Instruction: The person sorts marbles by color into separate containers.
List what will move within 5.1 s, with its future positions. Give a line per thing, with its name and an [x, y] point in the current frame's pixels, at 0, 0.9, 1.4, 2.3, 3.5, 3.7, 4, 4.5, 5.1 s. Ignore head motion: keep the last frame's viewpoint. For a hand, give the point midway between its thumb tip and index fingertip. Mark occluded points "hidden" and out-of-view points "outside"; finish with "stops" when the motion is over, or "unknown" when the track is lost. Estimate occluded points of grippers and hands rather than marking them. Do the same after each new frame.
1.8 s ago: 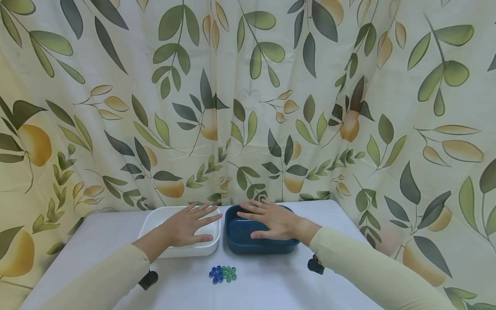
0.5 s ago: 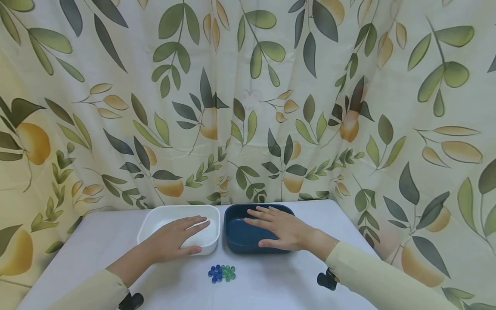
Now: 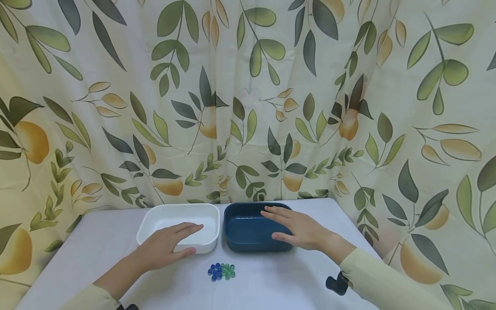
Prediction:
left hand: [209, 237] [209, 248] [209, 252] [213, 259] [218, 265] [219, 266] [219, 268] stops
right hand: [275, 224] [293, 222] [298, 221] [305, 224] [305, 229] stops

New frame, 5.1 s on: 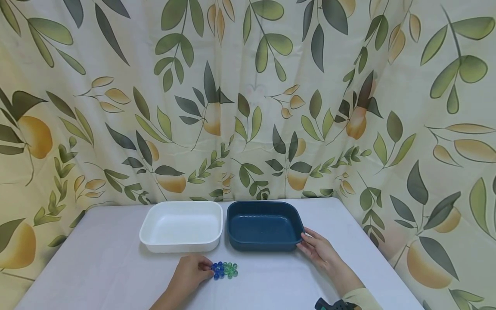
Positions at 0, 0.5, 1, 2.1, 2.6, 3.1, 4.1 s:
blue glass marble: [212, 268] [213, 267] [212, 266] [216, 256] [221, 243] [227, 230] [237, 218]
left hand: [223, 270] [223, 270] [221, 269] [224, 258] [229, 246] [236, 231] [244, 219]

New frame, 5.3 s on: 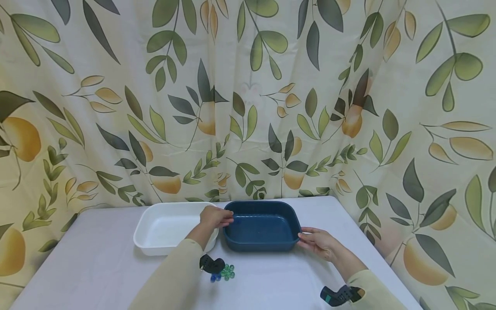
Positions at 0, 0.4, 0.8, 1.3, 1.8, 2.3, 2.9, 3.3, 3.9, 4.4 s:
blue glass marble: [233, 214] [263, 225] [263, 225] [263, 225] [263, 225] [263, 225] hidden hidden hidden hidden
left hand: [239, 214] [239, 214] [238, 215] [236, 222] [225, 244] [217, 260] [221, 265] [221, 266] [221, 266] [217, 263]

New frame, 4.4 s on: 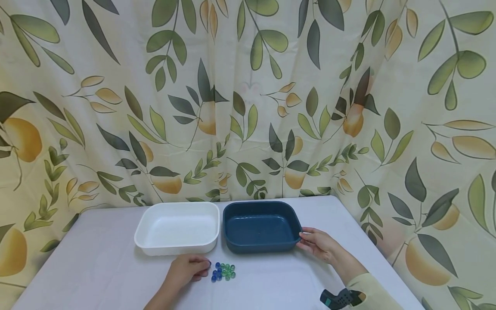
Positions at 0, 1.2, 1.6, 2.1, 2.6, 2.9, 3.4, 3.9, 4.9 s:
blue glass marble: [210, 263] [221, 259] [229, 252] [232, 236] [228, 223] [230, 220] [231, 219] [231, 215] [279, 227]
left hand: [217, 263] [230, 259] [238, 253] [240, 237] [237, 224] [239, 220] [242, 218] [239, 215] [240, 212]

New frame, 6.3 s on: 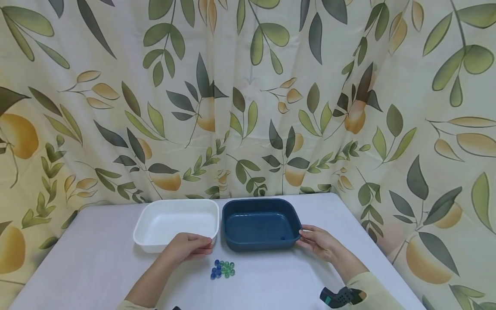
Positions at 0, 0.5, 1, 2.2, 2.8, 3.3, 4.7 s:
blue glass marble: [213, 276] [213, 276] [213, 276] [213, 275] [212, 273] [210, 269] [212, 257]
left hand: [220, 241] [218, 265] [219, 269] [223, 275] [221, 273] [218, 269] [220, 256]

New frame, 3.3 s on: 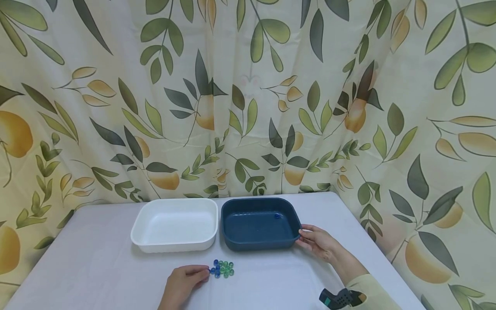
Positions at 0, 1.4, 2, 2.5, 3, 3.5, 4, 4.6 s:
blue glass marble: [209, 270] [211, 257] [219, 243] [225, 230] [229, 219] [232, 215] [236, 214] [238, 211]
left hand: [217, 269] [219, 256] [227, 241] [233, 230] [236, 218] [240, 216] [245, 214] [245, 213]

